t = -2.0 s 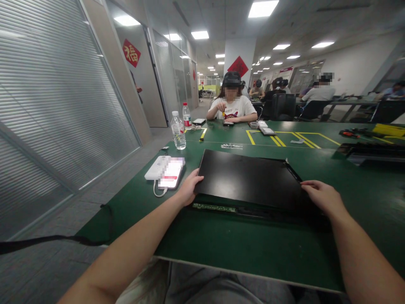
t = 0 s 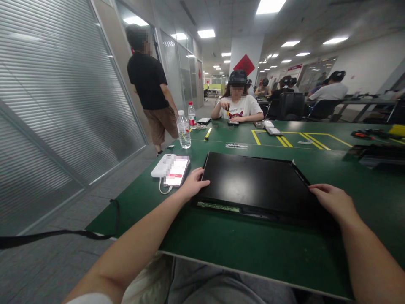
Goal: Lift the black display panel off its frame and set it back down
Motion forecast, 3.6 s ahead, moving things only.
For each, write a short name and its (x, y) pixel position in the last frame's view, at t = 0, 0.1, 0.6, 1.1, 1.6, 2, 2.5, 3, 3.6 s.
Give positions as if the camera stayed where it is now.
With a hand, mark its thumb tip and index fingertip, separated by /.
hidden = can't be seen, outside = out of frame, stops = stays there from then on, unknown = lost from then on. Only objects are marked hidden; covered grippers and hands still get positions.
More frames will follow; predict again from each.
left hand: (211, 183)/(209, 172) (210, 183)/(209, 173) (208, 185)/(207, 174) (208, 186)/(207, 176) (213, 193)/(211, 169) (211, 202)/(220, 189) (210, 202)/(219, 193) (212, 201)/(219, 193) (203, 182)/(205, 177)
right hand: (312, 188)/(309, 191) (312, 188)/(309, 190) (313, 188)/(310, 191) (311, 187)/(309, 191) (312, 188)/(308, 191) (309, 189)/(305, 190) (307, 189)/(304, 191) (308, 189)/(305, 190) (302, 191)/(306, 189)

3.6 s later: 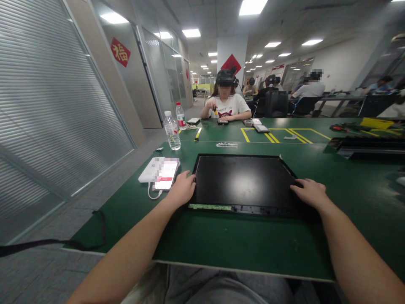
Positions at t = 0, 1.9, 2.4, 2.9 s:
left hand: (194, 184)/(197, 178) (190, 181)/(197, 175) (194, 180)/(195, 172) (195, 174)/(192, 167)

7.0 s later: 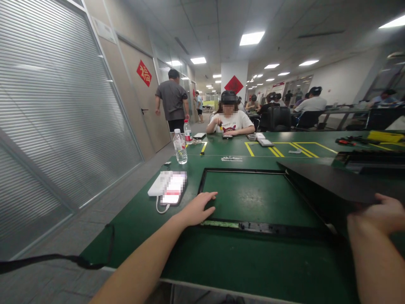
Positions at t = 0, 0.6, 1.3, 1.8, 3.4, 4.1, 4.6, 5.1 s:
black display panel: (339, 184) (336, 183) (337, 185) (333, 184) (307, 173) (273, 178) (256, 182) (245, 186)
left hand: (215, 210)/(221, 195) (214, 209)/(220, 202) (215, 211)/(220, 203) (214, 210)/(219, 203) (213, 209)/(219, 201) (187, 173)/(203, 175) (190, 180)/(194, 173) (189, 180)/(197, 168)
right hand: (372, 198)/(395, 200) (354, 201)/(371, 205) (348, 205)/(364, 206) (338, 201)/(350, 198) (337, 190)/(348, 186) (332, 195)/(336, 187) (309, 194)/(304, 186) (302, 196)/(296, 189)

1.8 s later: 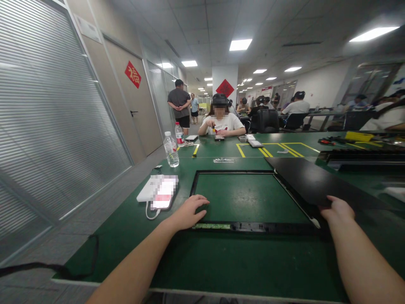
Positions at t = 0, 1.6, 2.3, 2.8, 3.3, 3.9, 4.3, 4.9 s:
black display panel: (316, 182) (293, 172) (262, 178) (246, 183) (236, 187) stops
left hand: (206, 212)/(211, 205) (206, 212)/(211, 203) (178, 176)/(195, 178) (181, 183)/(186, 176) (180, 184)/(188, 171) (179, 184)/(186, 172) (178, 184)/(185, 173) (184, 187)/(190, 174)
right hand: (321, 197)/(332, 194) (319, 187)/(328, 182) (315, 192)/(319, 184) (296, 192)/(291, 184) (289, 194)/(284, 188) (288, 191)/(285, 186) (286, 189)/(286, 186) (288, 189)/(288, 187)

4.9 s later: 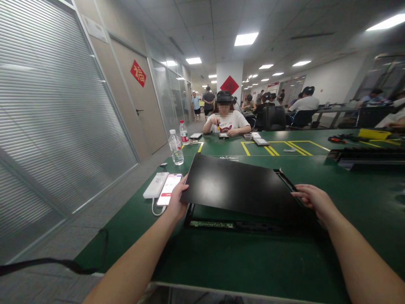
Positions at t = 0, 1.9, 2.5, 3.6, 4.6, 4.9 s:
black display panel: (239, 187) (244, 191) (246, 191) stops
left hand: (189, 184)/(195, 172) (199, 190)/(204, 179) (199, 189)/(204, 179) (203, 192)/(203, 181) stops
right hand: (296, 189)/(296, 187) (300, 188)/(300, 190) (301, 189)/(300, 192) stops

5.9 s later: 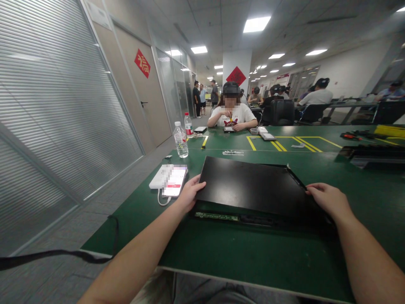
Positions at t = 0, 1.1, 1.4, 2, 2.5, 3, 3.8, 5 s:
left hand: (209, 184)/(208, 174) (209, 184)/(209, 172) (209, 184)/(209, 171) (210, 183)/(207, 167) (211, 187)/(207, 169) (211, 190)/(206, 173) (210, 193)/(204, 178) (206, 195)/(203, 173)
right hand: (309, 188)/(306, 190) (309, 189)/(306, 191) (308, 189)/(306, 191) (304, 188)/(305, 187) (301, 187)/(306, 184) (305, 186)/(308, 183) (307, 184)/(309, 182) (305, 185)/(306, 184)

